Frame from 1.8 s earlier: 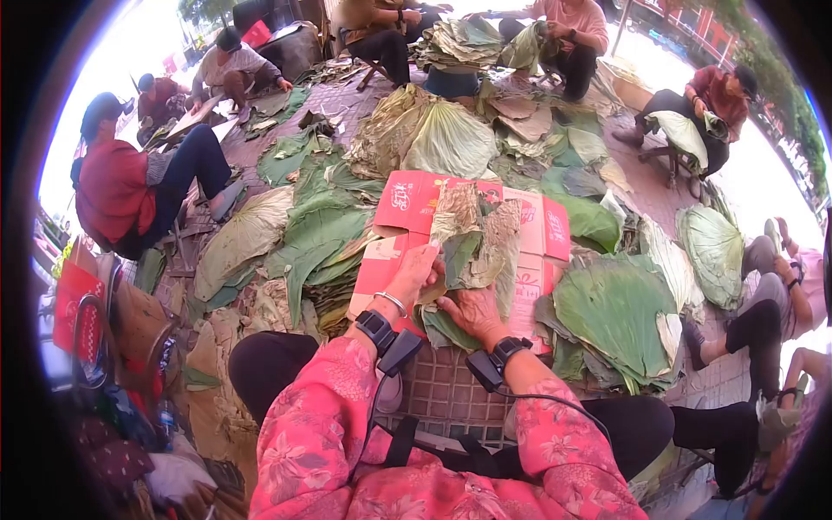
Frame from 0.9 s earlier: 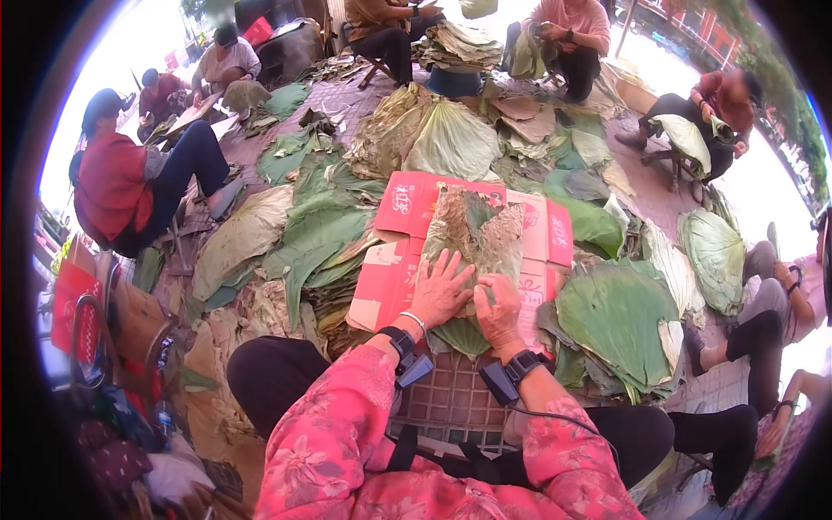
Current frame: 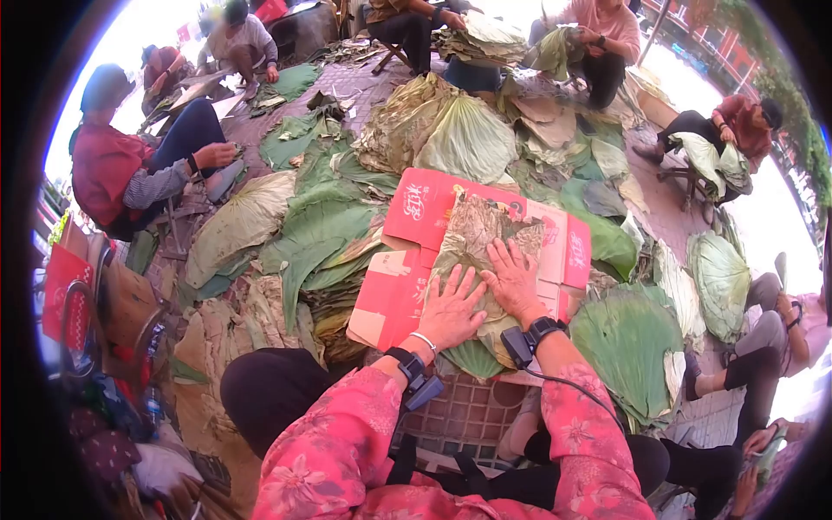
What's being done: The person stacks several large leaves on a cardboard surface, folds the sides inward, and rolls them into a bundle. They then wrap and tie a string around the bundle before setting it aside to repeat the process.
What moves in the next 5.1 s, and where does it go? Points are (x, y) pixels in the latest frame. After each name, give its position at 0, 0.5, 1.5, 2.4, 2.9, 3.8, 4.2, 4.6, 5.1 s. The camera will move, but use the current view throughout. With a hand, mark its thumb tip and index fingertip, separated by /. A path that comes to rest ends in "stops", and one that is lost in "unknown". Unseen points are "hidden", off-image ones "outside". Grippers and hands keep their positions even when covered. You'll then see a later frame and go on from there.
dried brownish-green lotus leaf bundle: (489, 276) (487, 278) (516, 290) (515, 297) (519, 291) (488, 291) (488, 290) (456, 294) (460, 288)
left hand: (482, 313)/(483, 281) (477, 312)/(477, 280) (525, 330)/(525, 307) (525, 320)/(526, 299) (524, 332)/(533, 301) (443, 296)/(421, 273) (401, 299)/(373, 284) (366, 297)/(331, 267) (472, 343)/(465, 307)
right hand: (485, 272)/(491, 246) (471, 297)/(482, 276) (530, 295)/(513, 292) (531, 314)/(541, 299) (513, 329)/(536, 304) (499, 326)/(513, 302) (497, 324)/(511, 301) (460, 328)/(478, 304) (482, 316)/(490, 297)

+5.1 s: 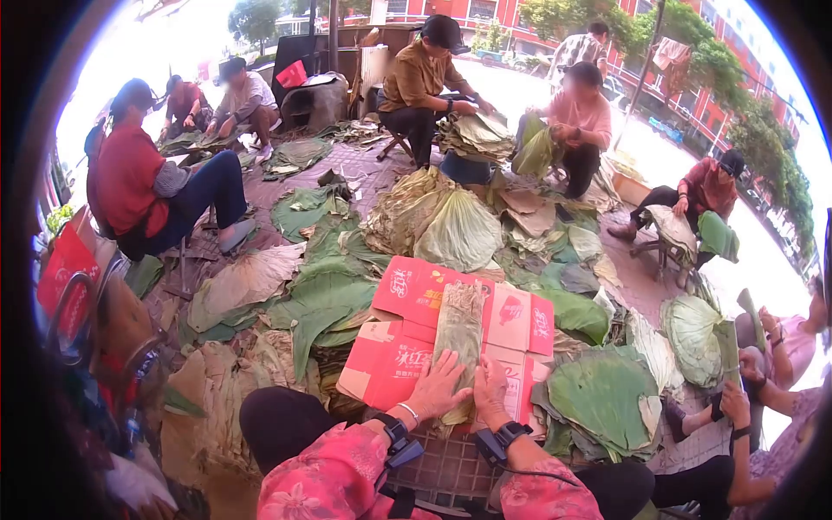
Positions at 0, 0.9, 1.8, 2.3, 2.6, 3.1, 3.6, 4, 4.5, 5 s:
dried brownish-green lotus leaf bundle: (458, 348) (456, 345) (459, 352) (447, 370) (458, 364) (445, 354) (444, 363) (443, 373) (443, 383) (443, 386)
left hand: (468, 391)/(462, 364) (470, 397)/(460, 366) (453, 394)/(459, 378) (453, 377)/(448, 365) (464, 373)/(460, 359) (446, 369)/(441, 347) (442, 381)/(437, 359) (441, 393)/(437, 373) (444, 402)/(443, 384) (444, 403)/(442, 388)
right hand: (476, 371)/(482, 356) (442, 330)/(449, 309) (463, 379)/(472, 358) (463, 391)/(479, 365) (478, 398)/(493, 372) (489, 463)/(485, 455) (625, 412)/(626, 399) (680, 461)/(684, 452) (658, 466)/(669, 459) (615, 508)/(623, 501)

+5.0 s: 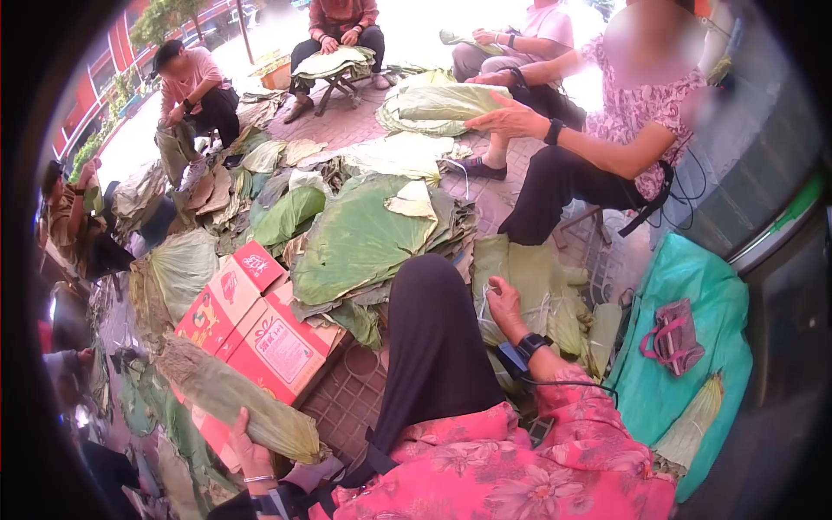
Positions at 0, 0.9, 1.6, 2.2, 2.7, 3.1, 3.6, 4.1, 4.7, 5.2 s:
dried brownish-green lotus leaf bundle: (234, 400) (237, 399) (238, 399) (237, 394) (234, 394) (247, 385) (242, 400) (237, 395) (237, 394) (201, 383)
white string: (486, 307) (456, 182) (455, 182) (444, 151) (402, 284) (331, 255) (303, 298) (279, 318) (248, 345) (236, 309)
left hand: (244, 410)/(240, 400) (247, 411)/(237, 399) (246, 410)/(239, 398) (251, 409)/(242, 396) (243, 411)/(239, 395) (253, 410)/(255, 389) (246, 421)/(249, 399) (241, 412)/(244, 394) (249, 415)/(249, 394) (209, 395)/(204, 379)
right hand: (490, 291)/(491, 279) (471, 218)/(469, 205) (477, 228)/(478, 219) (467, 193)/(487, 174) (378, 236)/(370, 228) (294, 308)/(299, 305) (270, 337)/(272, 329) (274, 392)/(259, 377) (258, 363)/(251, 373) (233, 302)/(233, 315)

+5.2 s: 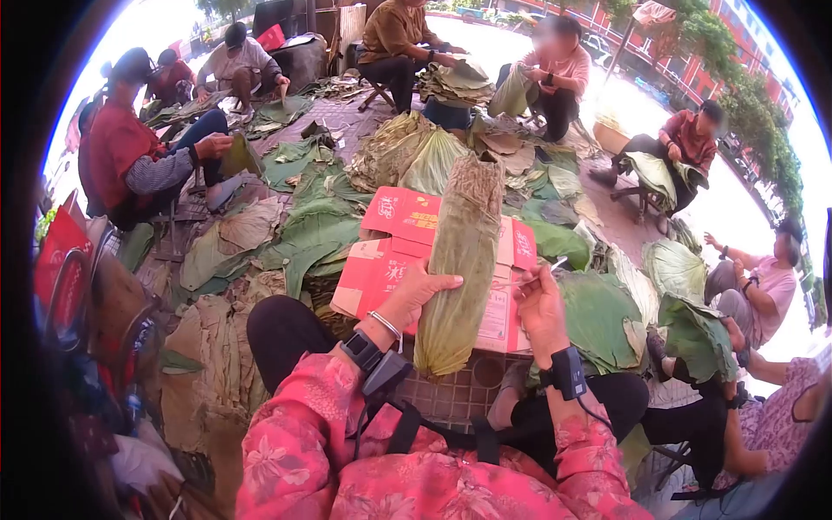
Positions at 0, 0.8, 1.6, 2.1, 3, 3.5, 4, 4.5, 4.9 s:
dried brownish-green lotus leaf bundle: (462, 264) (448, 282) (448, 280) (446, 281) (444, 286) (449, 283) (457, 297) (465, 298) (464, 295)
white string: (543, 270) (455, 269) (440, 274) (420, 277) (439, 295) (457, 285) (462, 300) (461, 289) (471, 286)
left hand: (461, 278)/(459, 263) (452, 289)/(452, 278) (451, 278)/(455, 277) (455, 284)/(456, 279) (455, 285)/(455, 284) (459, 289)/(455, 288) (448, 300)/(435, 291) (477, 293)/(466, 301) (468, 300)/(465, 295)
right hand: (546, 265)/(536, 269) (450, 276)/(444, 283) (460, 276)/(461, 277) (459, 279)/(457, 276) (462, 283)/(459, 282) (474, 274)/(473, 274) (485, 295)/(491, 294) (481, 297)/(488, 298) (476, 286)/(481, 294)

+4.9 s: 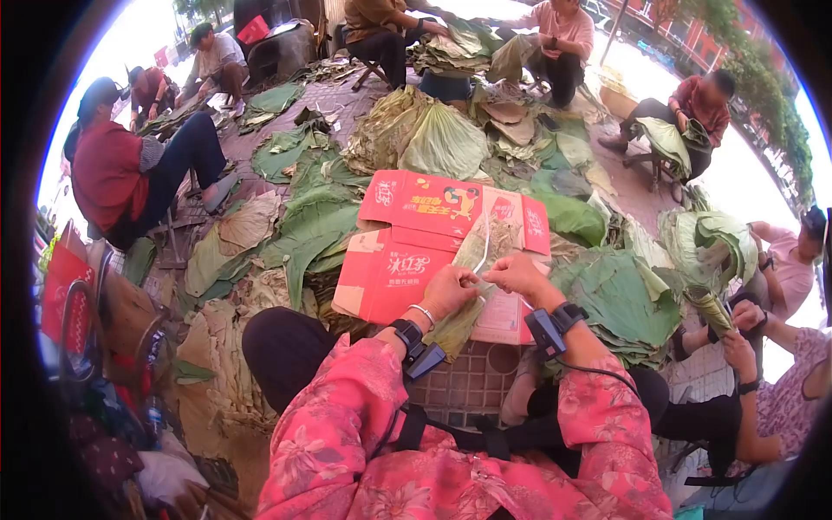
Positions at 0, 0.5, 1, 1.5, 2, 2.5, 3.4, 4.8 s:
dried brownish-green lotus leaf bundle: (472, 286) (474, 285) (469, 288) (474, 282) (474, 284) (478, 290) (678, 317) hidden
white string: (480, 276) (468, 272) (465, 284) (464, 284) (464, 281) (471, 288) (673, 322) hidden
left hand: (477, 290)/(473, 285) (469, 279)/(471, 279) (469, 288)/(470, 283) (464, 280)/(467, 273) (467, 283)/(467, 279) (454, 291)/(450, 287) (508, 303)/(512, 297) (501, 331)/(502, 325)
right hand: (484, 276)/(491, 284) (478, 283)/(474, 277) (475, 299)/(475, 295) (472, 287)/(471, 284) (472, 285)/(472, 286) (496, 290)/(501, 288) (688, 329)/(687, 319) (657, 378)/(664, 369)

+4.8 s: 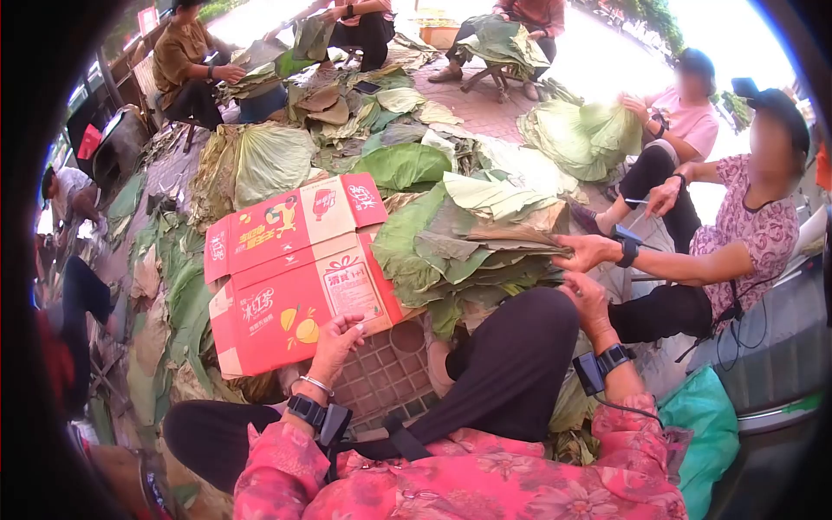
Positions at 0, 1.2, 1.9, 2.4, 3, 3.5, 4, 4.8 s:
stack of green and grey lotus leaves: (474, 231) (325, 271) (232, 338) (268, 276) (284, 266) (274, 238) (254, 154) (280, 269)
left hand: (361, 326)/(362, 318) (316, 222)/(301, 113) (186, 314)/(192, 281) (187, 241)/(192, 223) (258, 300)/(262, 295) (209, 194)/(213, 180) (219, 183)/(223, 178) (252, 325)/(258, 316)
right hand: (563, 290)/(567, 277) (378, 211)/(372, 199) (270, 367)/(246, 313) (291, 215)/(287, 211) (338, 277)/(320, 273) (300, 162)/(307, 162) (319, 155)/(304, 146) (325, 297)/(309, 271)

